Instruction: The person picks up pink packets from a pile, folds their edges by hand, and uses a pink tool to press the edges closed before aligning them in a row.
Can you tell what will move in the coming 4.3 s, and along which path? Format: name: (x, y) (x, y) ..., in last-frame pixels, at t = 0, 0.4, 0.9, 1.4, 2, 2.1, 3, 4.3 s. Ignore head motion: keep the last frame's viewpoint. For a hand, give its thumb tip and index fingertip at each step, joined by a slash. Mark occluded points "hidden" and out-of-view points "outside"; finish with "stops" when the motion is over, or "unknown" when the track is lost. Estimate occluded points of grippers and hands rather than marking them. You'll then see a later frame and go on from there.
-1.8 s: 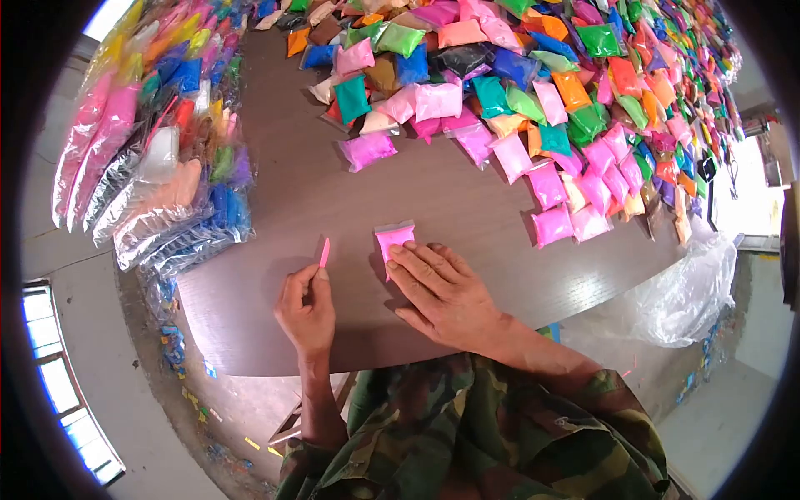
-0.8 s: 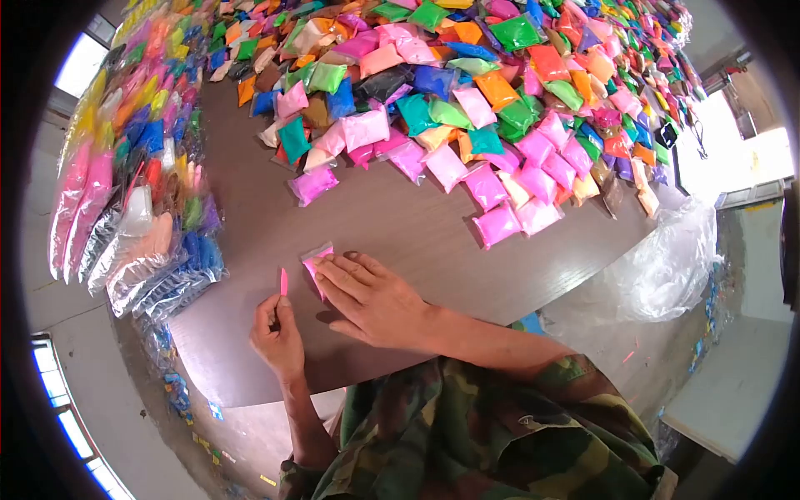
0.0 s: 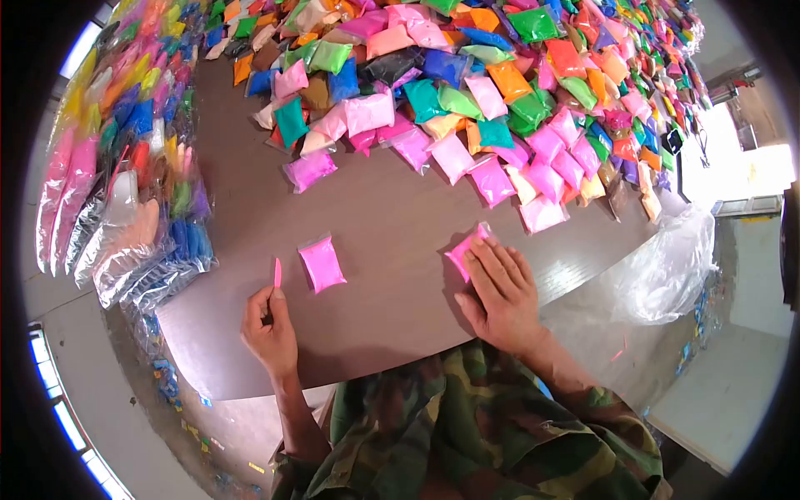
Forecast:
pink clay packet: (469, 252) (471, 249) (422, 251) (423, 259) (420, 265) (421, 267) (412, 266) (444, 283)
pink plastic sculpting tool: (278, 279) (278, 279) (278, 278) (279, 278) (278, 278) (278, 278) (278, 287) (437, 257)
left hand: (275, 293)/(273, 290) (275, 293)/(273, 289) (275, 292)/(271, 288) (275, 292)/(272, 288) (277, 293)/(274, 288) (276, 293)/(273, 288) (274, 300)/(272, 297) (427, 263)/(423, 261)
right hand: (463, 294)/(469, 254) (471, 270)/(476, 242) (434, 243)/(435, 228) (445, 269)/(434, 247) (435, 290)/(430, 265) (433, 296)/(427, 269) (422, 295)/(417, 268) (442, 309)/(446, 288)

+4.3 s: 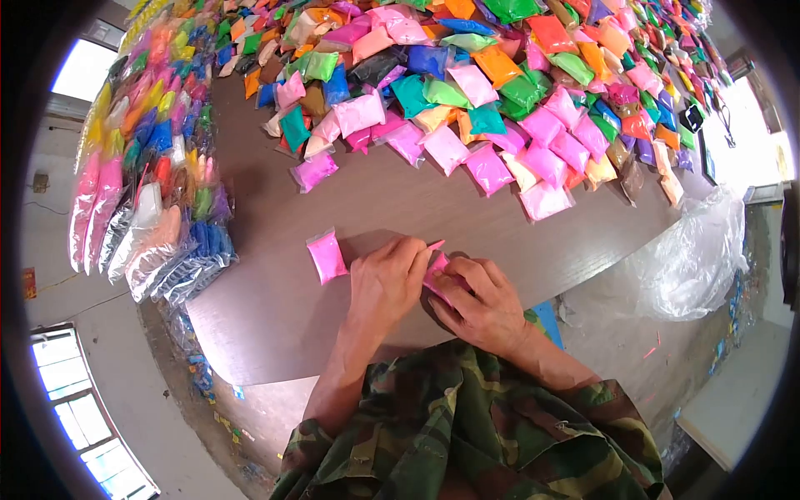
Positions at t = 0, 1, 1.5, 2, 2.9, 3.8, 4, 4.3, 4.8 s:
pink clay packet: (438, 274) (438, 272) (437, 273) (440, 273) (437, 274) (443, 267) (446, 262) (447, 262) (447, 256)
pink plastic sculpting tool: (432, 247) (417, 256) (410, 260) (420, 276) (419, 297) (379, 298) (376, 298) (375, 303) (365, 313)
left hand: (423, 254)/(419, 252) (412, 266)/(405, 266) (406, 268)/(399, 269) (418, 283)/(411, 284) (416, 301)/(408, 303) (380, 305)/(373, 307) (377, 307)/(371, 308) (377, 312)/(370, 313) (373, 315)/(365, 315)
right hand: (437, 299)/(437, 278) (441, 300)/(441, 280) (445, 301)/(442, 283) (443, 298)/(446, 281) (442, 292)/(443, 275) (451, 287)/(444, 268) (444, 312)/(437, 276) (441, 318)/(436, 274) (447, 314)/(444, 273)

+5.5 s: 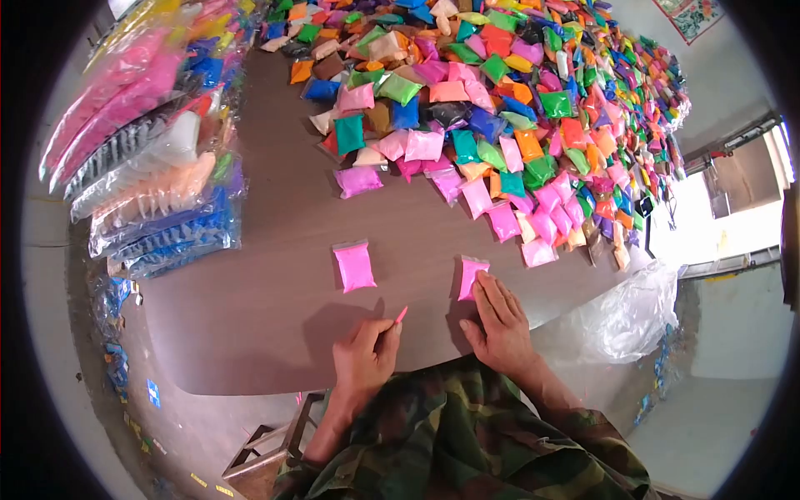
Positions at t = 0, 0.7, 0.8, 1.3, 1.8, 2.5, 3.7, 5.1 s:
pink clay packet: (472, 278) (474, 277) (474, 277) (459, 293) (455, 315) (448, 312) (462, 307) (455, 313)
pink plastic sculpting tool: (400, 317) (398, 318) (397, 318) (376, 323) (367, 335) stops
left hand: (396, 327)/(389, 326) (396, 326)/(389, 324) (396, 326)/(390, 324) (385, 327)/(382, 317) (449, 318)/(441, 312) (453, 316)/(442, 311) (457, 324)/(446, 315) (448, 316)/(440, 313)
right hand: (466, 323)/(477, 285) (473, 309)/(486, 277) (479, 295)/(496, 268) (463, 301)/(468, 280) (463, 312)/(456, 298) (460, 313)/(455, 315) (469, 313)/(463, 306) (458, 317)/(454, 310)

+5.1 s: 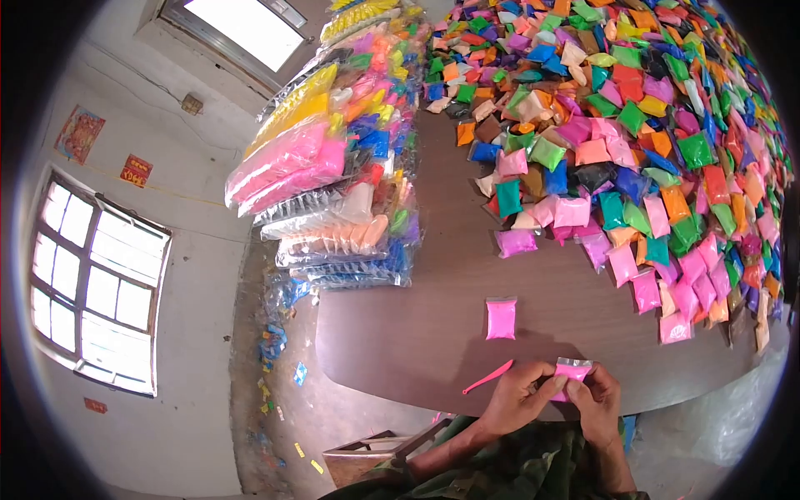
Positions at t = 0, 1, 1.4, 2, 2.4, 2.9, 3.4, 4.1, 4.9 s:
left hand: (561, 379)/(558, 375) (568, 375)/(565, 368) (565, 378)/(562, 369) (569, 386)/(566, 375) (560, 385)/(558, 379) (562, 391)/(559, 381) (566, 386)/(563, 375) (563, 378)/(559, 371) (576, 368)/(577, 360)
right hand: (570, 382)/(571, 375) (570, 383)/(570, 374) (574, 381)/(570, 373) (580, 380)/(576, 370) (577, 379)/(576, 368) (579, 377)/(577, 365) (578, 378)/(575, 370) (578, 379)/(573, 373) (588, 368)/(586, 365)

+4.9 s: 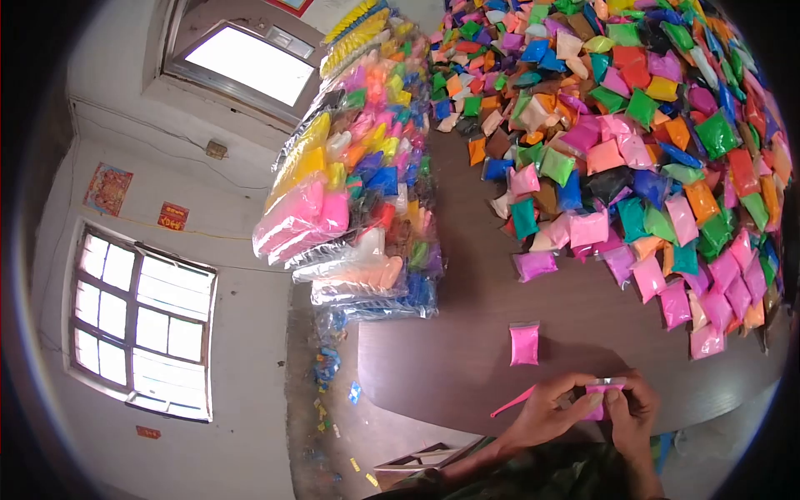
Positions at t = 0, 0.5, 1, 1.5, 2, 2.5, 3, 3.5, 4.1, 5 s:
pink clay packet: (601, 396) (605, 391) (607, 382) (615, 377) (613, 375) (612, 374) (614, 374) (613, 375) (608, 377) (594, 406)
left hand: (594, 397)/(597, 387) (601, 394)/(605, 378) (595, 393)/(597, 376) (600, 399)/(602, 382) (599, 397)/(599, 381) (596, 395)/(596, 379) (595, 398)/(596, 380) (595, 396)/(594, 382) (597, 385)/(598, 375) (581, 409)/(580, 395)
right hand: (608, 395)/(607, 391) (616, 382)/(613, 382) (608, 390)/(610, 381) (617, 382)/(617, 379) (615, 381)/(617, 377) (612, 383)/(616, 375) (614, 382)/(618, 373) (612, 386)/(617, 375) (607, 387)/(616, 377) (595, 412)/(596, 407)

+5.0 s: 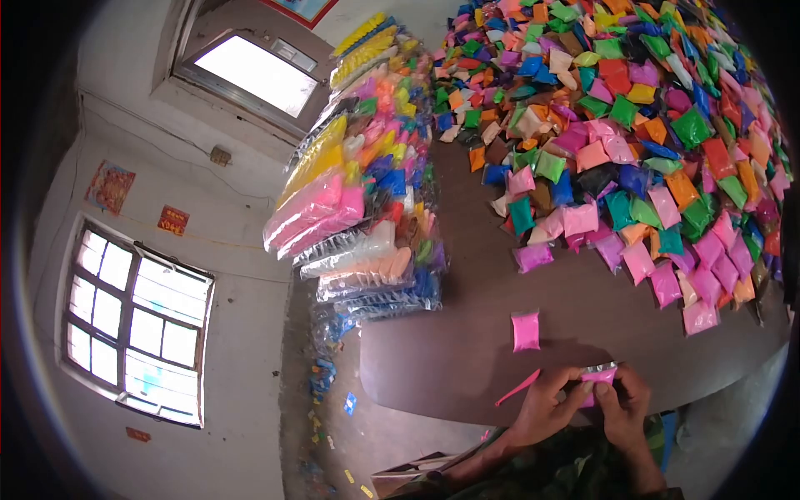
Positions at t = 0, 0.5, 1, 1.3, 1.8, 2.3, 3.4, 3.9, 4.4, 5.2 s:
pink clay packet: (598, 381) (596, 386) (585, 394) (574, 393) (574, 393) (569, 390) (564, 393) (544, 400) (489, 343) (499, 331)
left hand: (585, 385)/(583, 372) (585, 398)/(584, 386) (573, 414)/(572, 398) (566, 411)/(562, 402) (562, 404)/(563, 392) (557, 400)/(558, 391) (561, 406)/(558, 394) (537, 412)/(534, 396) (487, 352)/(482, 341) (501, 350)/(491, 333)
right hand: (599, 385)/(600, 382) (599, 390)/(597, 383) (586, 395)/(584, 387) (571, 400)/(571, 385) (572, 395)/(571, 384) (569, 398)/(569, 388) (569, 392)/(570, 382) (561, 394)/(559, 388) (592, 374)/(593, 371) (572, 378)/(572, 368)

